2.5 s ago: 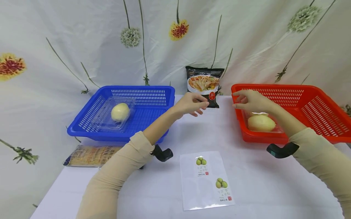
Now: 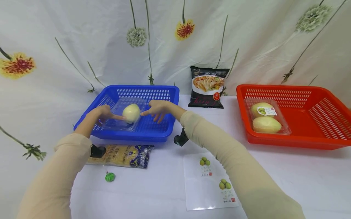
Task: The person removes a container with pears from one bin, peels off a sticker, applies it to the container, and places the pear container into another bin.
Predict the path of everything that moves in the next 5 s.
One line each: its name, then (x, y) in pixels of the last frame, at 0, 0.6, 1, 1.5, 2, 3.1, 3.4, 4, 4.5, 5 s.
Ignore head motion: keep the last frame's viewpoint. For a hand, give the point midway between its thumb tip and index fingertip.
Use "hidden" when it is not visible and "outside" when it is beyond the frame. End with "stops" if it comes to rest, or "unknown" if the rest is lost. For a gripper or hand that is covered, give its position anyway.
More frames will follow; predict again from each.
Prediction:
clear plastic container with one pear: (126, 114) (135, 114) (138, 106) (144, 99) (163, 95) (208, 97) (211, 103) (210, 115) (206, 121) (205, 121)
right hand: (138, 109) (137, 114) (143, 105) (153, 94) (173, 88) (217, 97) (221, 105) (219, 118) (216, 125) (213, 128)

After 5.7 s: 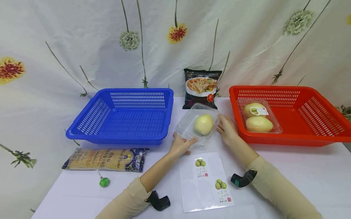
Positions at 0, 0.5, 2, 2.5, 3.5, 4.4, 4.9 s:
white sticker backing sheet: (206, 181) (206, 181) (206, 181) (206, 181) (205, 164) (210, 167) (206, 170)
pear label sticker: (201, 168) (201, 168) (201, 168) (201, 168) (201, 168) (209, 154) (206, 158)
left hand: (179, 136) (181, 133) (184, 148) (186, 160) (193, 141) (199, 142) (195, 144)
right hand: (213, 116) (211, 115) (214, 135) (209, 145) (206, 142) (204, 146) (203, 152)

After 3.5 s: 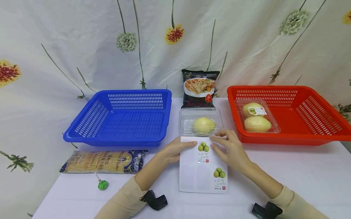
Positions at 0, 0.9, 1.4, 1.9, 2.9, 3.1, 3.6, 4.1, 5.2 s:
white sticker backing sheet: (203, 165) (208, 168) (205, 171) (205, 170) (201, 172) stops
pear label sticker: (203, 153) (207, 154) (205, 159) (203, 160) (209, 144) (208, 140) (206, 131) (204, 117) (202, 119)
left hand: (192, 142) (197, 142) (194, 145) (190, 147) (188, 145) (192, 139) (196, 131) (194, 118) (191, 121)
right hand: (204, 143) (202, 147) (201, 152) (201, 158) (209, 139) (208, 135) (205, 125) (200, 118) (197, 121)

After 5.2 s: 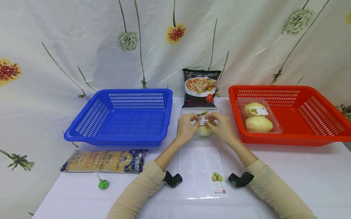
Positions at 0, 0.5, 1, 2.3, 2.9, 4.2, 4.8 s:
left hand: (192, 121) (193, 121) (192, 122) (192, 120) (191, 117) (188, 114) (183, 120)
right hand: (198, 121) (198, 121) (197, 122) (197, 119) (196, 116) (200, 139) (203, 135)

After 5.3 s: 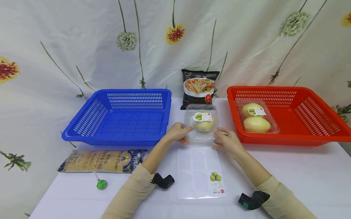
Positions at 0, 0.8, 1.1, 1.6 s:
clear plastic container with one pear: (201, 123) (201, 104) (210, 98) (234, 95)
pear label sticker: (202, 117) (203, 97) (213, 91) (237, 87)
left hand: (182, 127) (182, 110) (191, 103) (213, 99)
right hand: (208, 131) (213, 113) (223, 105) (244, 99)

